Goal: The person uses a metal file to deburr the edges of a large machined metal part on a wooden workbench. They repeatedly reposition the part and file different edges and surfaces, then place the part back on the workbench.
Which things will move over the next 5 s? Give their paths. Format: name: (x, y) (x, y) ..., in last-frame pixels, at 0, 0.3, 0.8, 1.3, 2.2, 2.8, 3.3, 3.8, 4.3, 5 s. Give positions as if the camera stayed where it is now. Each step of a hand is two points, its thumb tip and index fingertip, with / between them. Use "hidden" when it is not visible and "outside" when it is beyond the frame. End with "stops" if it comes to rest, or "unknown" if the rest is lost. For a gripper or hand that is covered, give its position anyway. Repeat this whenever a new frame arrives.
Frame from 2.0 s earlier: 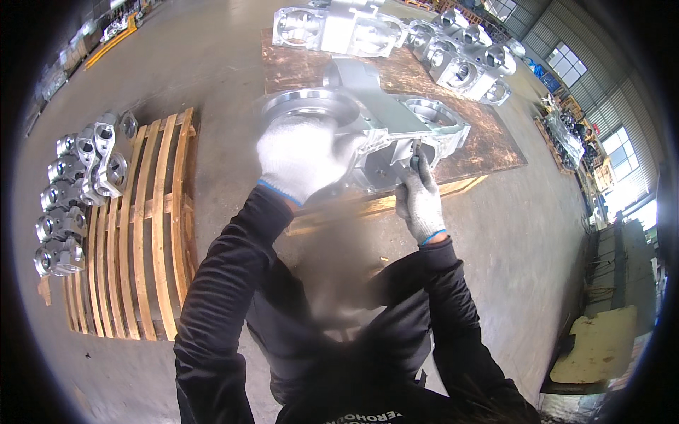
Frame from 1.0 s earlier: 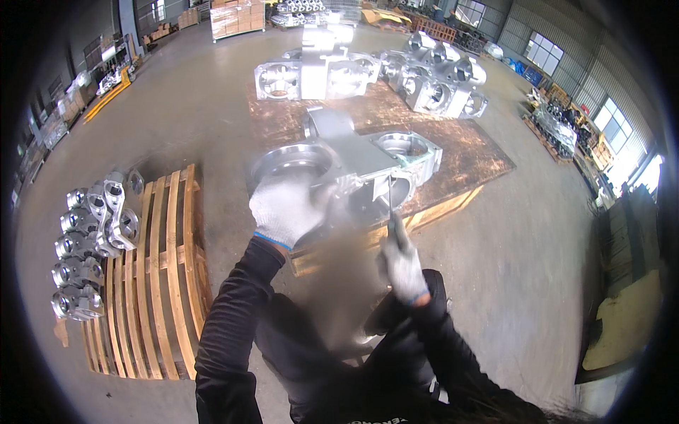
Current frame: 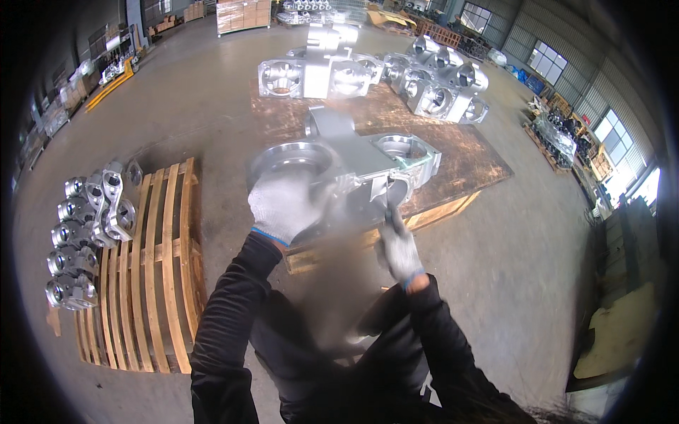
metal hand file with green-black handle: (387, 199) (385, 199) (395, 203) (389, 202) (397, 204) (402, 209) (396, 205) (397, 206) (396, 198) (399, 205)
left hand: (334, 183)/(312, 179) (335, 184)/(310, 185) (336, 183)/(308, 186) (339, 183)/(311, 184) (410, 231)/(395, 214) (407, 237)/(400, 218) (413, 230)/(391, 218) (417, 218)/(403, 214) (414, 211)/(402, 212) (348, 189)/(314, 177)
right hand: (379, 237)/(375, 215) (398, 222)/(390, 200) (386, 225)/(393, 202) (385, 237)/(386, 208) (408, 238)/(401, 245) (417, 235)/(413, 240) (412, 226)/(410, 229) (408, 226)/(395, 222) (415, 211)/(407, 207) (400, 208)/(401, 217)

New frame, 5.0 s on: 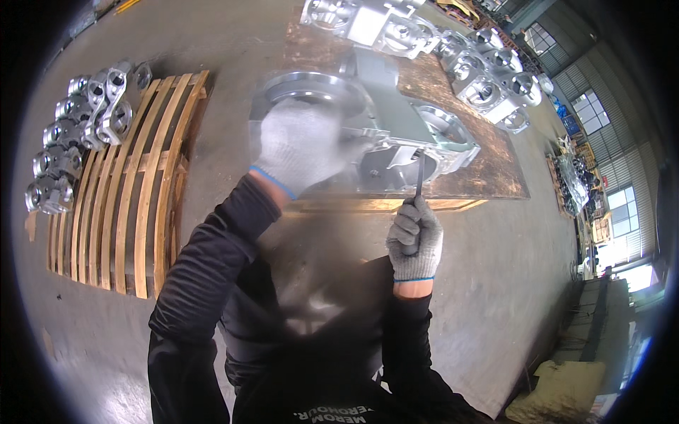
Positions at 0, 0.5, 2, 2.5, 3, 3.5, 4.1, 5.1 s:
large machined metal housing: (371, 129) (366, 129) (380, 143) (377, 144) (370, 138) (372, 129) (377, 132) (380, 130)
metal hand file with green-black handle: (419, 184) (426, 179) (433, 171) (428, 166) (428, 175) (429, 184) (409, 183) (408, 186)
left hand: (374, 146)/(337, 118) (380, 148)/(354, 107) (370, 145)/(351, 114) (372, 144)/(353, 113) (371, 142)/(352, 105) (375, 143)/(350, 103) (375, 144)/(336, 126) (368, 143)/(334, 125)
right hand: (419, 187)/(417, 198) (427, 191)/(421, 197) (438, 181)/(428, 184) (435, 176)/(427, 182) (433, 184)/(423, 191) (445, 201)/(442, 204) (397, 206)/(389, 219) (407, 196)/(399, 212)

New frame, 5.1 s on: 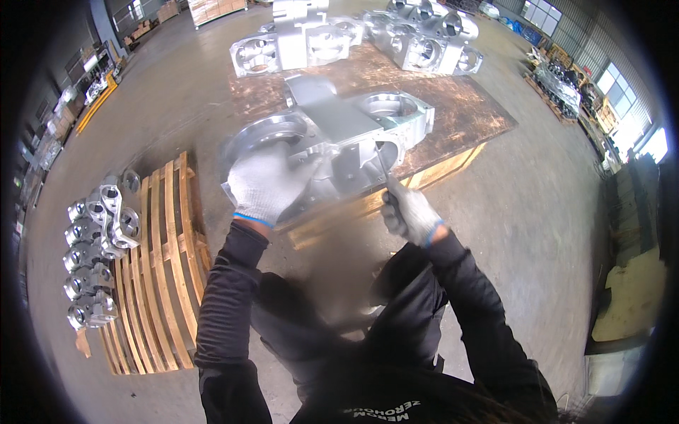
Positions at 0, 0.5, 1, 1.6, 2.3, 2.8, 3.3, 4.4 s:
large machined metal housing: (333, 140) (330, 140) (330, 154) (322, 157) (335, 149) (324, 141) (334, 145) (329, 144)
metal hand file with green-black handle: (385, 173) (385, 176) (385, 175) (392, 163) (322, 225) (305, 182) (323, 209) (311, 201)
left hand: (322, 158)/(291, 156) (320, 151)/(290, 154) (323, 154)/(291, 129) (322, 144)/(291, 139) (285, 152)/(286, 130) (266, 148)/(250, 142) (289, 145)/(292, 124) (291, 151)/(280, 140)
right hand: (388, 182)/(389, 199) (397, 183)/(387, 196) (393, 183)/(386, 203) (404, 181)/(393, 186) (335, 253)/(328, 232) (310, 191)/(294, 192) (337, 230)/(326, 210) (334, 230)/(325, 208)

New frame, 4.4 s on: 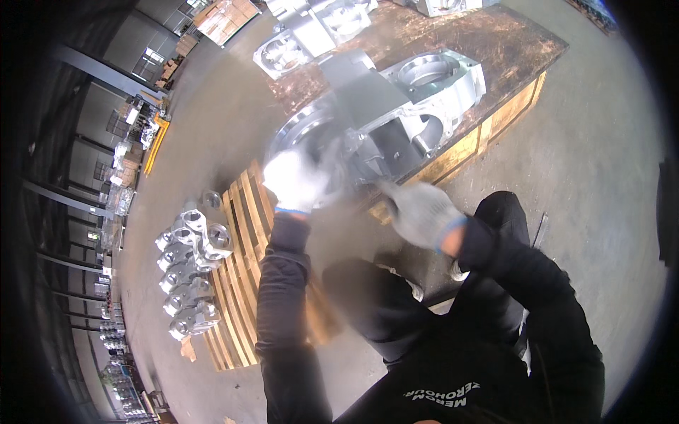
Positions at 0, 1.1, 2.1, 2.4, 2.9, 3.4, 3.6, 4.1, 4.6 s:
metal hand file with green-black handle: (371, 182) (397, 185) (388, 173) (391, 178) (338, 183) (356, 178) (348, 170) (356, 156) (388, 164)
left hand: (335, 140)/(322, 132) (332, 146)/(319, 134) (321, 145)/(303, 148) (316, 145)/(299, 149) (300, 143)/(293, 151) stops
right hand: (400, 207)/(387, 186) (411, 196)/(397, 182) (399, 184)/(381, 177) (392, 181)/(378, 177) (356, 192)/(340, 185) (361, 177)/(350, 181) (357, 175)/(346, 182) (360, 181)/(348, 166) (390, 173)/(377, 165)

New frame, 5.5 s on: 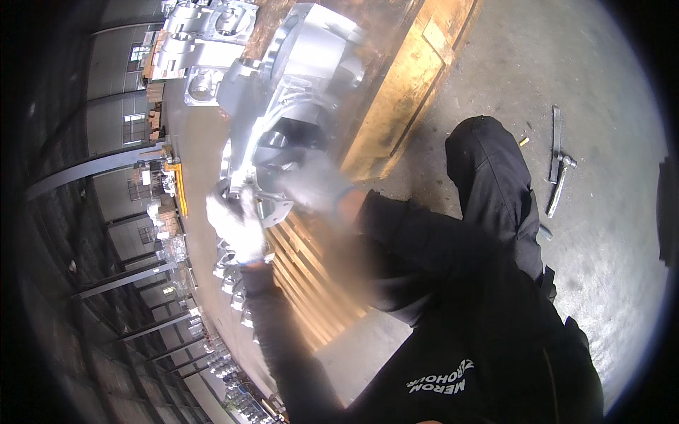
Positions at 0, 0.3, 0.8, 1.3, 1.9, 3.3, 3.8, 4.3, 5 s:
large machined metal housing: (278, 111) (277, 123) (277, 123) (277, 123) (277, 123) (277, 123) (260, 149) (271, 129) (280, 119)
metal hand file with green-black handle: (278, 169) (294, 174) (306, 180) (317, 160) (328, 153) (344, 154) (339, 139) (351, 136) (361, 239)
left hand: (242, 192)/(229, 189) (316, 204)/(311, 190) (311, 187)/(319, 179) (334, 183)/(333, 169) (329, 175)/(361, 171) (339, 177)/(365, 169) (245, 197)/(236, 191) (240, 188)/(234, 168) (251, 183)/(245, 167)
right hand: (284, 180)/(280, 173) (308, 190)/(302, 179) (303, 196)/(299, 184) (325, 190)/(317, 174) (338, 189)/(334, 174) (346, 197)/(337, 188) (343, 174)/(332, 160) (338, 168)/(335, 150) (362, 250)/(359, 246)

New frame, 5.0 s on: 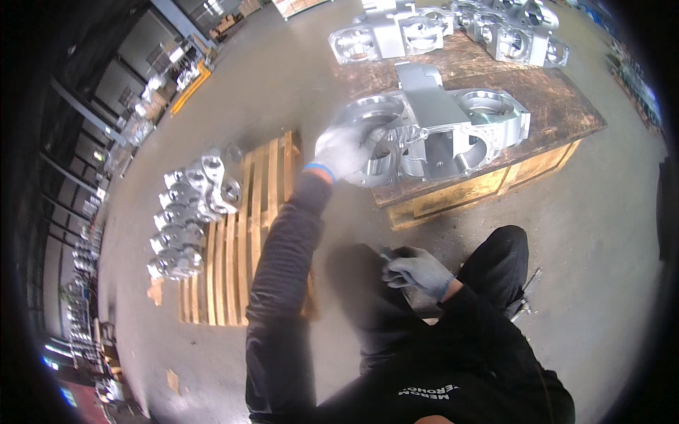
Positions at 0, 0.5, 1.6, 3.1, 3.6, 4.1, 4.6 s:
large machined metal housing: (430, 127) (429, 128) (391, 123) (430, 135) stops
metal hand file with green-black handle: (382, 255) hidden (513, 300) hidden hidden hidden hidden
left hand: (380, 139)/(376, 125) (374, 135)/(371, 127) (318, 127)/(307, 124) (386, 168)/(379, 159) (390, 171)/(379, 162) (388, 165)/(379, 161) (384, 166)/(377, 154)
right hand: (392, 262)/(386, 258) (329, 213)/(330, 213) (491, 328)/(509, 326) (420, 99)/(425, 94) (429, 108)/(431, 101) (441, 144)/(451, 134) (472, 165)/(476, 153)

